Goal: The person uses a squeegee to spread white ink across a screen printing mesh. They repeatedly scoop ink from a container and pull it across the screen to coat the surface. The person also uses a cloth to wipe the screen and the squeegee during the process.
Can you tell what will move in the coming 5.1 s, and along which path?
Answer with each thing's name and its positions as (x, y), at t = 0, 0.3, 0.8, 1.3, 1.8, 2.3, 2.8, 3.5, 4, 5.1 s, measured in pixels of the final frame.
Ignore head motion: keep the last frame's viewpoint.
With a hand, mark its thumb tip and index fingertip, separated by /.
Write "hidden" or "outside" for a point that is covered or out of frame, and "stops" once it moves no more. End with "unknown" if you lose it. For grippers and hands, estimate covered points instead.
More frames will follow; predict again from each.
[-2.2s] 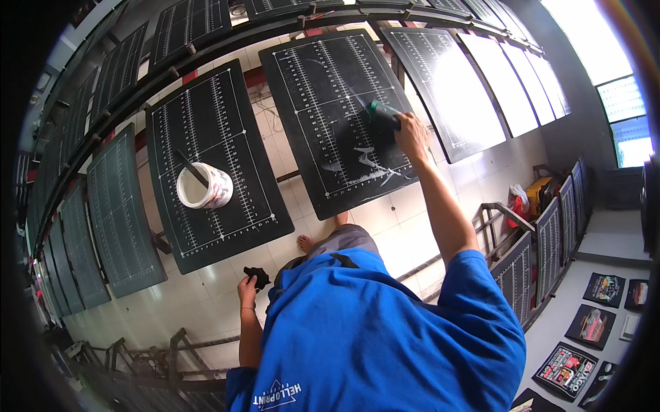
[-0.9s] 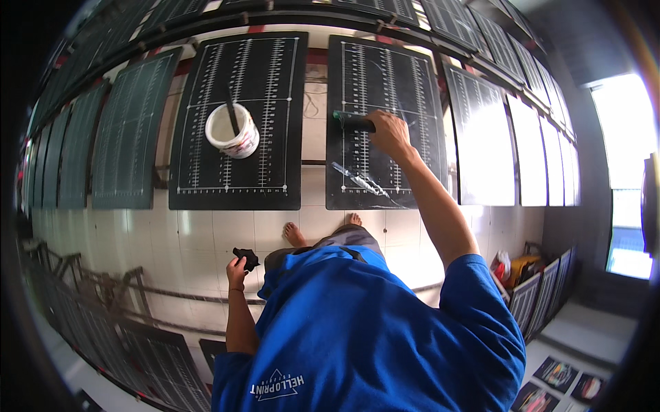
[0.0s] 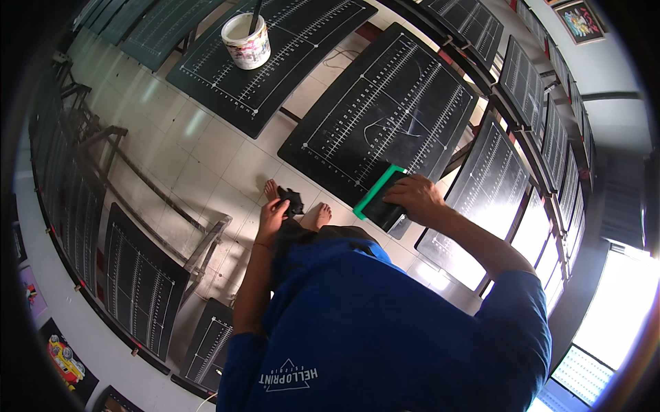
squeegee with green blade and black handle: (383, 200) (412, 171) (410, 72) (312, 12) (302, 15) (370, 42) (376, 119) (440, 93) (402, 199) (411, 121)
small black cloth: (291, 201) (251, 210) (225, 213) (214, 209) (214, 203) (221, 206) (242, 237) (255, 208) (246, 174) (207, 191)
left hand: (287, 200)/(285, 199) (247, 209)/(250, 208) (224, 209)/(226, 212) (211, 206)/(214, 208) (212, 200)/(215, 203) (219, 203)/(221, 205) (240, 235)/(241, 236) (253, 209)/(249, 214) (243, 172)/(244, 171) (205, 188)/(206, 191)
right hand: (400, 203)/(387, 199) (436, 168)/(424, 159) (427, 77)/(420, 73) (318, 10)/(329, 5) (310, 26)/(316, 22) (385, 51)/(387, 48) (396, 139)/(386, 123) (453, 105)/(450, 99) (401, 220)/(410, 203) (417, 132)/(415, 133)

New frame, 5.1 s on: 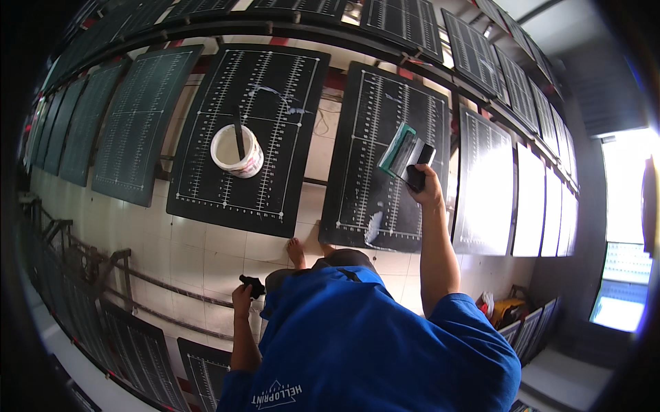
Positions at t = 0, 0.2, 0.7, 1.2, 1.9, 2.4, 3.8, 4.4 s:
squeegee with green blade and black handle: (407, 156) (370, 109) (293, 60) (306, 88) (383, 214) (378, 250) (341, 230) (397, 217)
small black cloth: (253, 285) (260, 292) (281, 319) (272, 306) (262, 258) (352, 256) (385, 252) (387, 252)
left hand: (250, 284)/(252, 285) (257, 292)/(259, 292) (278, 320)/(280, 320) (269, 306)/(271, 306) (260, 256)/(260, 259) (358, 247)/(363, 246) (382, 255)/(385, 252) (384, 256)/(385, 251)
right hand: (417, 164)/(414, 165) (385, 113)/(381, 115) (296, 58)/(300, 51) (325, 86)/(326, 85) (398, 229)/(390, 214) (396, 258)/(387, 248) (362, 219)/(351, 220) (418, 205)/(401, 211)

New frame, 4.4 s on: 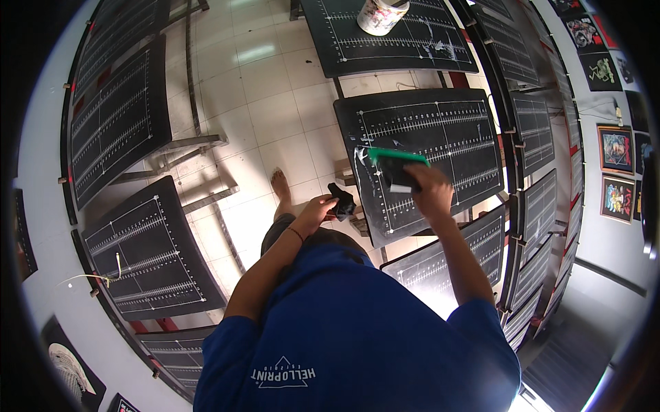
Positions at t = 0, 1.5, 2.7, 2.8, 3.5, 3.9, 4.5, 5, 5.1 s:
squeegee with green blade and black handle: (398, 170) (351, 116) (439, 205) (441, 200) (441, 54) (411, 50) (438, 209) (377, 220) (396, 213)
small black cloth: (341, 202) (342, 202) (358, 229) (358, 228) (329, 169) (305, 140) (315, 156) hidden hidden
left hand: (336, 200)/(340, 201) (337, 200)/(340, 201) (355, 229)/(357, 231) (355, 227)/(357, 229) (325, 165)/(327, 172) (302, 136)/(308, 141) (327, 147)/(327, 152) (322, 187)/(324, 190) (324, 182)/(325, 186)
right hand: (420, 185)/(408, 167) (370, 132)/(362, 116) (457, 218)/(453, 207) (460, 214)/(458, 204) (450, 65)/(450, 62) (417, 68)/(418, 67) (429, 230)/(443, 215) (361, 235)/(377, 222) (383, 227)/(399, 214)

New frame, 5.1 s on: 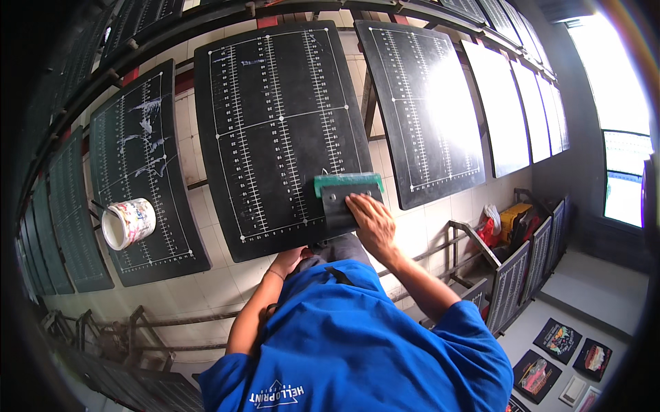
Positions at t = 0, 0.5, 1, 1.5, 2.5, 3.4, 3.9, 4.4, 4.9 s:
squeegee with green blade and black handle: (348, 199) (310, 64) (308, 81) (317, 79) (277, 36) (282, 23) (244, 164) (306, 36) (320, 78)
small black cloth: hidden hidden hidden (232, 260) (232, 308) (232, 319) (226, 303) (223, 318) (218, 307)
left hand: (308, 238)/(311, 235) (287, 251)/(288, 244) (258, 259)/(260, 252) (225, 262)/(228, 257) (230, 308)/(232, 305) (231, 317)/(234, 316) (225, 304)/(228, 302) (221, 319)/(225, 317) (216, 305)/(219, 306)
right hand: (361, 215)/(350, 197) (329, 71)/(315, 64) (325, 90)/(309, 78) (340, 92)/(323, 78) (281, 47)/(285, 48) (279, 30)/(286, 31) (270, 170)/(251, 161) (331, 38)/(320, 31) (348, 80)/(332, 71)

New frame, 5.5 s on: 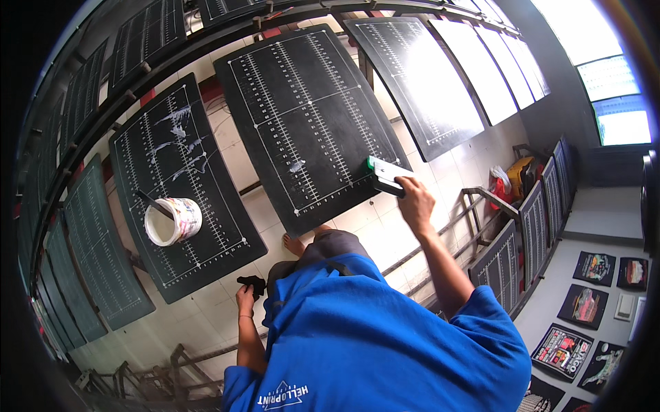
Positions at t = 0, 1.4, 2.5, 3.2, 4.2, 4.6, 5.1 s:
squeegee with green blade and black handle: (389, 176) (396, 174) (392, 182) (441, 131) (352, 188) (438, 150) (447, 135)
small black cloth: (253, 284) (270, 265) (365, 243) (323, 217) (350, 238) (321, 230) (323, 216)
left hand: (252, 283)/(254, 284) (269, 265)/(272, 266) (364, 248)/(365, 244) (332, 213)/(326, 211) (360, 237)/(343, 235) (324, 232)/(319, 233) (329, 213)/(326, 218)
right hand: (403, 191)/(396, 179) (413, 191)/(408, 175) (403, 166)/(394, 175) (457, 136)/(448, 127) (360, 171)/(353, 181) (447, 136)/(440, 141) (458, 135)/(453, 127)

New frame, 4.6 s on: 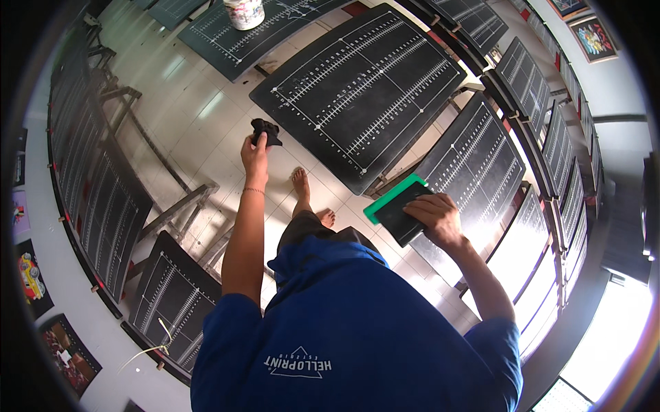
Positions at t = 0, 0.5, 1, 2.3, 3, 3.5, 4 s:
squeegee with green blade and black handle: (399, 210) (423, 219) (437, 211) (446, 243) (442, 243) (446, 223) (441, 219)
small black cloth: (266, 132) (280, 127) (340, 216) (366, 198) (463, 96) (454, 59) (379, 8)
left hand: (265, 133)/(263, 134) (285, 131)/(279, 133) (338, 218)/(332, 210) (356, 198)/(358, 198) (459, 93)/(457, 94) (445, 53)/(445, 54) (374, 6)/(372, 6)
right hand: (421, 215)/(410, 206) (430, 234)/(435, 220) (443, 228)/(449, 214) (435, 268)/(447, 252) (429, 260)/(439, 254) (434, 236)/(444, 230) (429, 234)/(441, 227)

